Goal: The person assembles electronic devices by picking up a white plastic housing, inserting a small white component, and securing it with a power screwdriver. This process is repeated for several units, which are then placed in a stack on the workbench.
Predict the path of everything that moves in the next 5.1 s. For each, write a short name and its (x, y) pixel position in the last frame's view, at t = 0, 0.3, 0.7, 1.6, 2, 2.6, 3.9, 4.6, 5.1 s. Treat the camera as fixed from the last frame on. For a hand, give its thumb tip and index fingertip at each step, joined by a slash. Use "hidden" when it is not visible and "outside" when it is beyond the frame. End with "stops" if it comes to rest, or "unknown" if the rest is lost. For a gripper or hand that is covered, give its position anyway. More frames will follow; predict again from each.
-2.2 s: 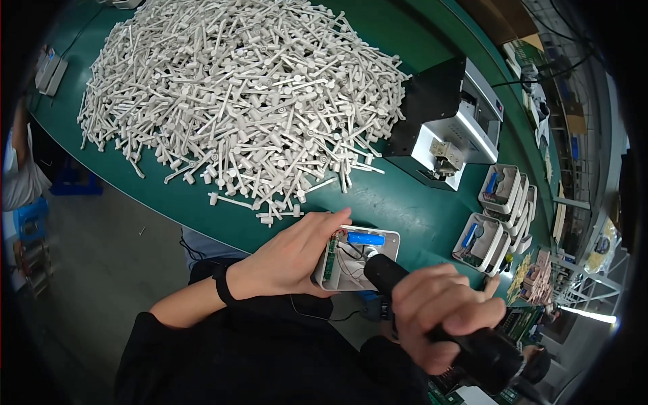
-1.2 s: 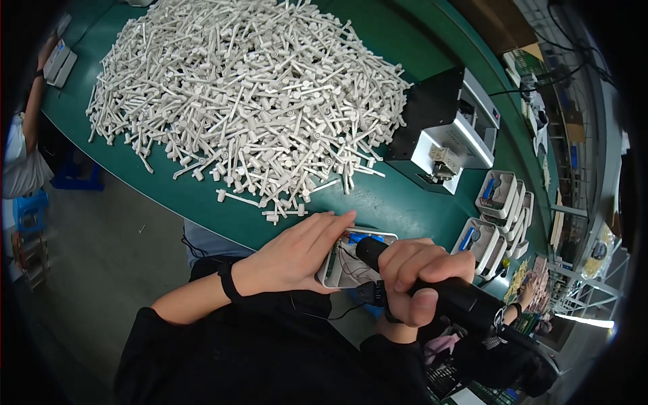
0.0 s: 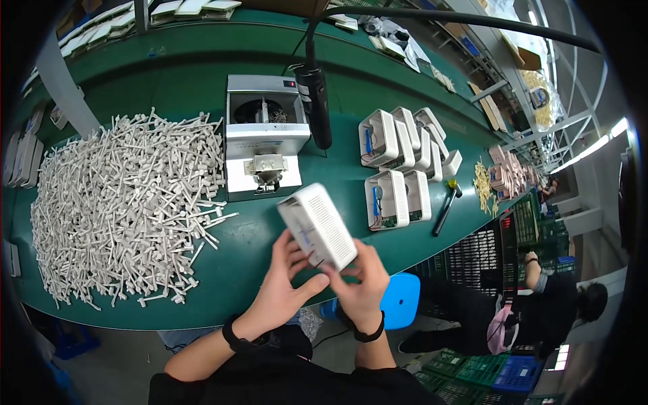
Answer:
white plastic housing: (317, 228) (378, 202) (399, 201) (392, 202) stops
white plastic housing: hidden hidden hidden hidden hidden (100, 272) (244, 304) (225, 307) (222, 313)
small white plastic arm: hidden hidden hidden (236, 222) (265, 229) (271, 238) (260, 291) (258, 298) (266, 303)
left hand: (321, 279)/(291, 232) (294, 309)/(297, 281) unknown
right hand: (323, 264)/(344, 237) (377, 227)/(393, 220) (403, 228)/(418, 227) (242, 235)/(240, 223) (274, 242)/(272, 232) (271, 237)/(263, 224) (264, 294)/(267, 285) (254, 301)/(250, 253) (266, 313)/(239, 255)

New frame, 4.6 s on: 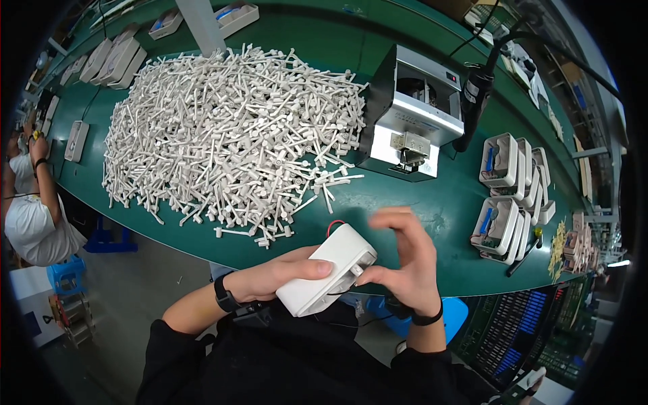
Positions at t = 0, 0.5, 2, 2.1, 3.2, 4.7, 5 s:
black power screwdriver: (472, 106) (472, 106) (469, 298) (466, 309) (422, 315) (471, 108) (471, 108)
white plastic housing: (326, 270) (330, 275) (361, 248) (361, 249) (362, 246) (367, 247) (407, 267)
small white plastic arm: (356, 271) (365, 279) hidden hidden hidden (375, 282) hidden
left hand: (330, 263)/(349, 258) (345, 279)/(355, 246) (351, 278)/(366, 217) (350, 278)/(366, 216) (351, 271)/(364, 214) (354, 275)/(397, 252) (371, 276)/(410, 251)
right hand: (351, 273)/(367, 223) (359, 290)/(357, 222) (498, 332)/(509, 267) (478, 352)/(492, 289) (397, 366)/(419, 312) (415, 255)/(415, 216) (438, 287)/(446, 266)

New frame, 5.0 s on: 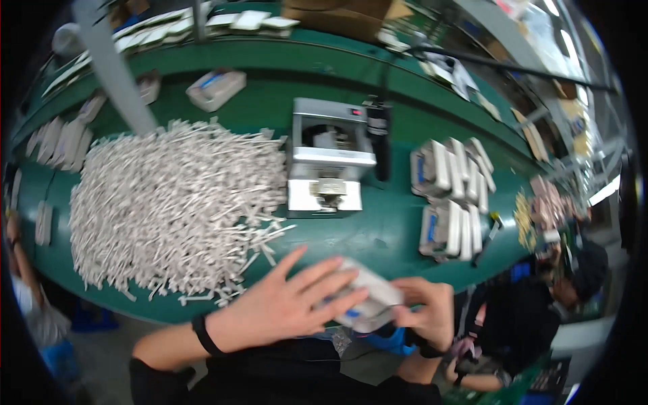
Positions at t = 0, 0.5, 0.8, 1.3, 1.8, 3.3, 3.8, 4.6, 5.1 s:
black power screwdriver: (379, 137) (379, 137) (379, 137) (379, 137) (379, 137) (405, 234) (365, 246) (307, 286) (309, 267)
white plastic housing: (359, 296) (430, 230) stops
white plastic housing: (216, 89) (234, 81) (239, 68) (192, 278) (239, 279) (313, 300) (297, 293) (292, 285) (295, 284)
small white plastic arm: hidden (287, 230) (282, 228) (296, 223) (299, 294) hidden hidden hidden hidden
left hand: (325, 312)/(351, 284) (237, 98)/(214, 72) (246, 79)/(218, 68) (160, 263)/(229, 237) (240, 274)/(279, 262) (314, 327)/(297, 274) (314, 323)/(292, 269) stops
right hand: (396, 306)/(399, 285) (448, 243)/(454, 249) (299, 252)/(289, 241) (307, 242)/(305, 235) (297, 302)/(302, 295) (415, 201)/(428, 183) (417, 233)/(431, 191) (321, 324)/(341, 281) (331, 318)/(349, 263)

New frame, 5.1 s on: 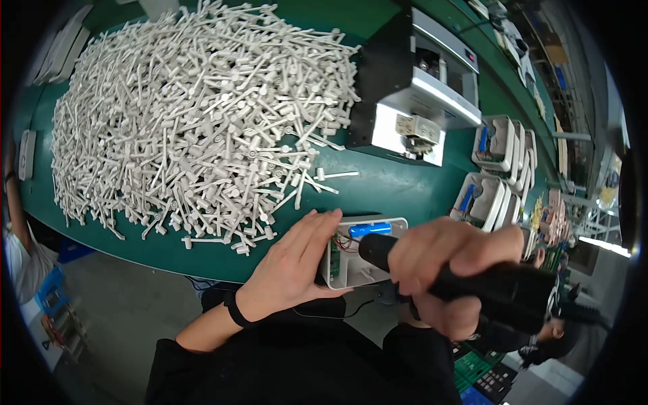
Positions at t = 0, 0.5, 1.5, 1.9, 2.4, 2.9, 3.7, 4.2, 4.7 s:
black power screwdriver: (461, 278) (490, 285) (562, 271) (574, 231) (529, 212) (457, 287) (496, 235) (470, 61) (461, 86)
white plastic housing: (362, 252) (352, 265) (358, 270) (362, 259) (361, 255) (358, 260) (332, 242) (352, 235) (400, 209)
small white plastic arm: hidden hidden hidden hidden hidden hidden hidden (370, 255) (418, 223)
left hand: (348, 287)/(341, 213) (340, 297)/(340, 222) (338, 296)/(344, 230) (343, 287)/(340, 225) (344, 283)/(336, 221) (344, 285)/(338, 222) (325, 278)/(320, 207) (341, 285)/(352, 213) (408, 244)/(387, 205)
right hand: (457, 340)/(480, 264) (500, 312)/(492, 250) (601, 293)/(606, 249) (605, 226)/(604, 209) (571, 207)/(557, 182) (461, 338)/(456, 267) (512, 300)/(544, 234) (490, 70)/(494, 52) (391, 264)/(425, 243)

